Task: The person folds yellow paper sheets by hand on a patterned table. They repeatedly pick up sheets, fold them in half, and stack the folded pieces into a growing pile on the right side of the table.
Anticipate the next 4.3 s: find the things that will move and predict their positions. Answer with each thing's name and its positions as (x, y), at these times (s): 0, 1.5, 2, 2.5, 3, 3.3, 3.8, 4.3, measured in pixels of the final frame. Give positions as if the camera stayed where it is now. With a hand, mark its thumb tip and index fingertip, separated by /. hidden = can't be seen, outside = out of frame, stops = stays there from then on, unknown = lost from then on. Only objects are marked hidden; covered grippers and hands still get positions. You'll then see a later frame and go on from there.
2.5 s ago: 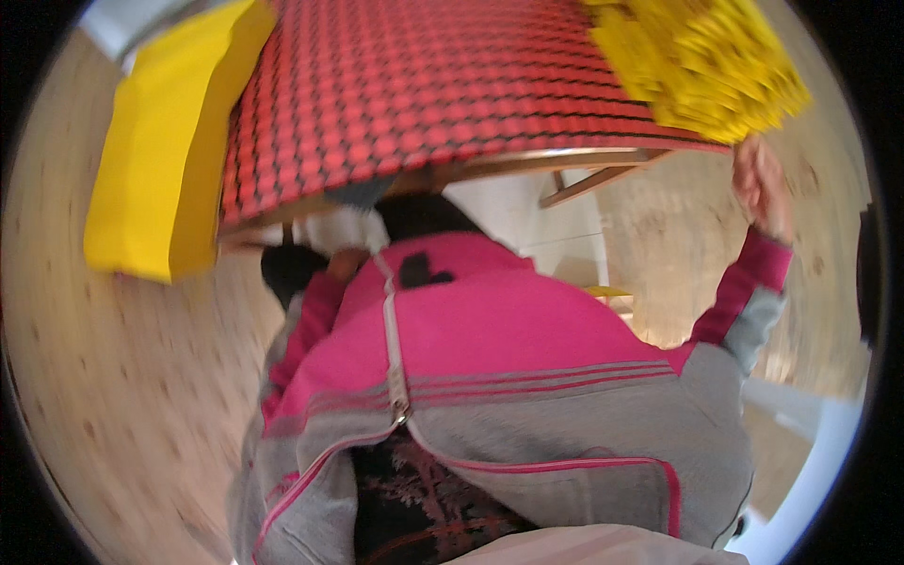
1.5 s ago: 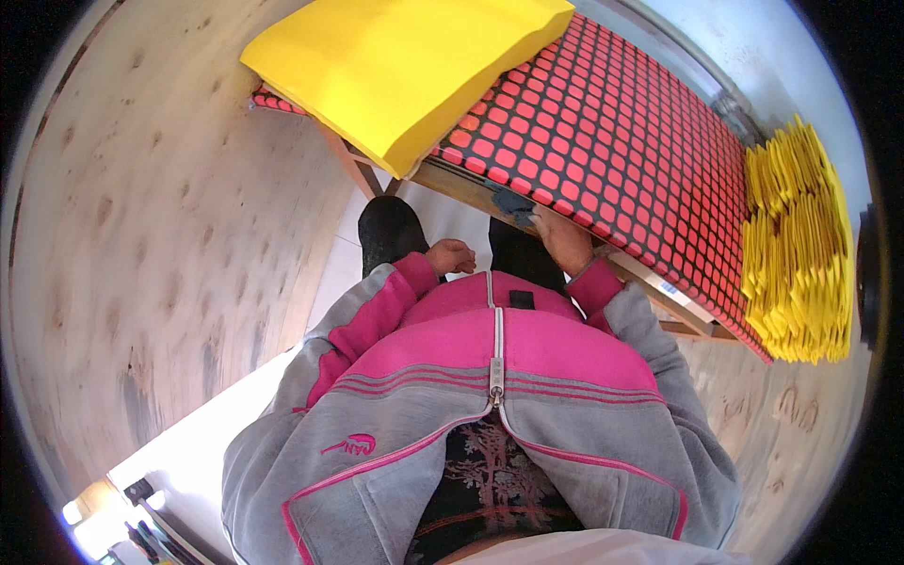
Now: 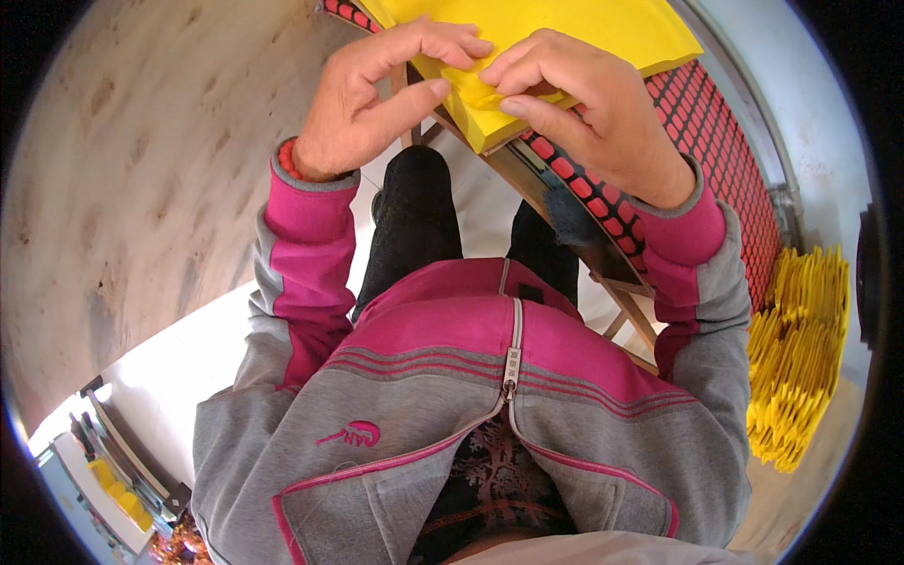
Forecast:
bunch of thin yellow paper sheets: (501, 31) (495, 48) stops
left hand: (436, 81)/(469, 65) (464, 72)/(466, 59) (453, 65)/(456, 59) (462, 77)/(465, 65) (459, 60)/(460, 51) (452, 53)/(447, 42) (441, 80)/(464, 65) (456, 82)/(466, 63)
right hand: (512, 104)/(512, 89) (513, 95)/(528, 76) (509, 106)/(519, 90) (510, 96)/(527, 81) (508, 111)/(528, 76) (509, 110)/(524, 81) (510, 93)/(528, 86) (512, 93)/(537, 88)

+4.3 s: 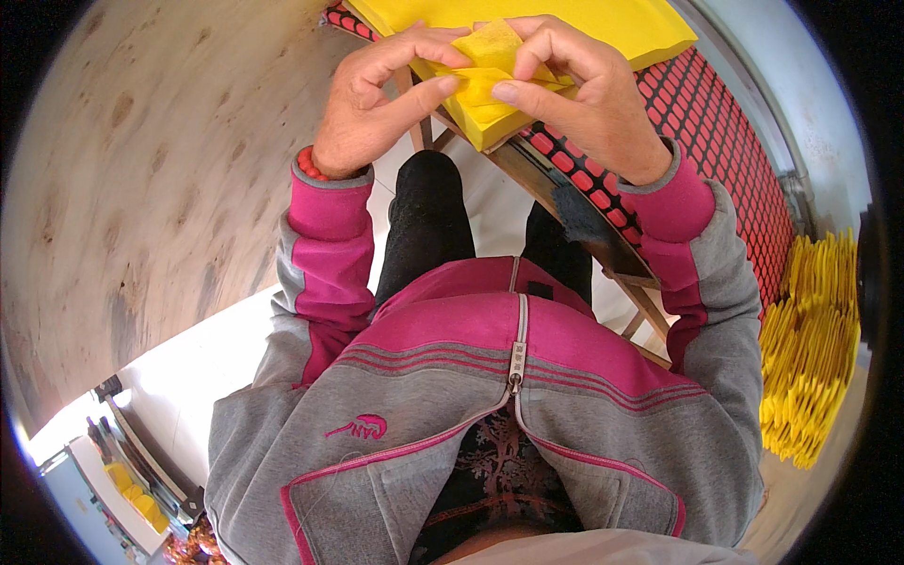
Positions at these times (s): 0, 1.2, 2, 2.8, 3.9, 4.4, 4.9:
bunch of thin yellow paper sheets: (490, 45) (489, 90) (515, 30) (515, 24) (498, 30) (495, 32) (485, 28)
left hand: (451, 85)/(458, 66) (447, 77)/(447, 69) (463, 85)/(464, 69) (465, 85)/(465, 69) (468, 86)/(460, 62) (468, 73)/(461, 59) (450, 48)/(441, 43)
right hand: (504, 91)/(528, 84) (550, 281)/(551, 262) (584, 237)/(589, 228) (571, 277)/(580, 260) (512, 77)/(529, 68) (524, 74)/(530, 62) (512, 107)/(518, 92)

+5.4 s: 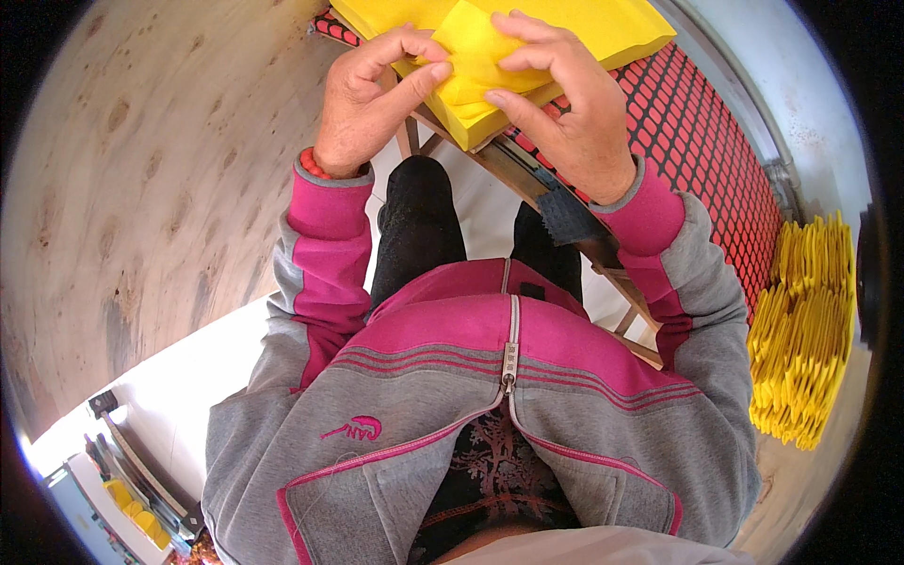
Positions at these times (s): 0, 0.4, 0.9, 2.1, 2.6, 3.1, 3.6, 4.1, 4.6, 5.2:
bunch of thin yellow paper sheets: (475, 37) (470, 35) (480, 37) (472, 36) (474, 41) (494, 35) (511, 38) (512, 25) (508, 29) (487, 25)
left hand: (439, 72)/(441, 63) (431, 57)/(430, 48) (437, 68)/(435, 56) (419, 55)/(414, 43) (420, 85)/(443, 70) (423, 54)/(415, 41) (436, 65)/(454, 63) (430, 64)/(458, 62) (429, 64)/(460, 61) (430, 74)/(454, 67)
right hand: (501, 88)/(512, 69) (499, 97)/(511, 83) (501, 93)/(522, 70) (496, 97)/(505, 80) (498, 98)/(515, 82) (518, 71)/(545, 41) (566, 234)/(568, 224) (564, 242)/(564, 223) (551, 245)/(555, 236) (490, 96)/(499, 81)

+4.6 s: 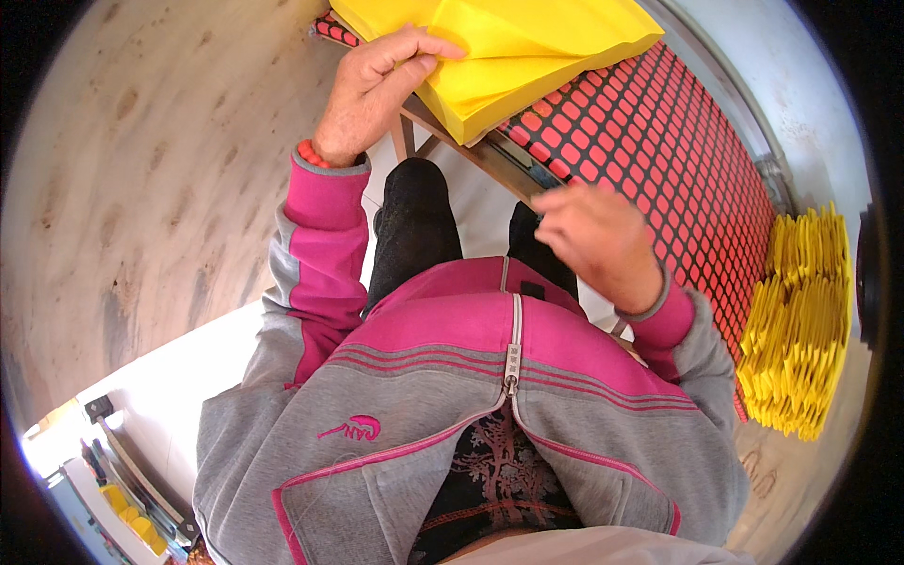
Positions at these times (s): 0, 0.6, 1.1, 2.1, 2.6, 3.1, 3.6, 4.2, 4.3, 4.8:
bunch of thin yellow paper sheets: (501, 28) (481, 24) (478, 29) (475, 36) (469, 44) stops
left hand: (426, 61)/(456, 59) (428, 71)/(451, 64) (431, 74)/(442, 66) (439, 75)/(443, 67) (443, 75)/(439, 69) (435, 69)/(437, 62) (432, 65)/(440, 59) (416, 67)/(426, 56) (413, 64)/(426, 56) (418, 85)/(429, 59)
right hand: (546, 236)/(550, 226) (485, 90)/(493, 75) (486, 82)/(495, 69) (484, 70)/(497, 65) (486, 103)/(497, 67) (485, 87)/(497, 75) stops

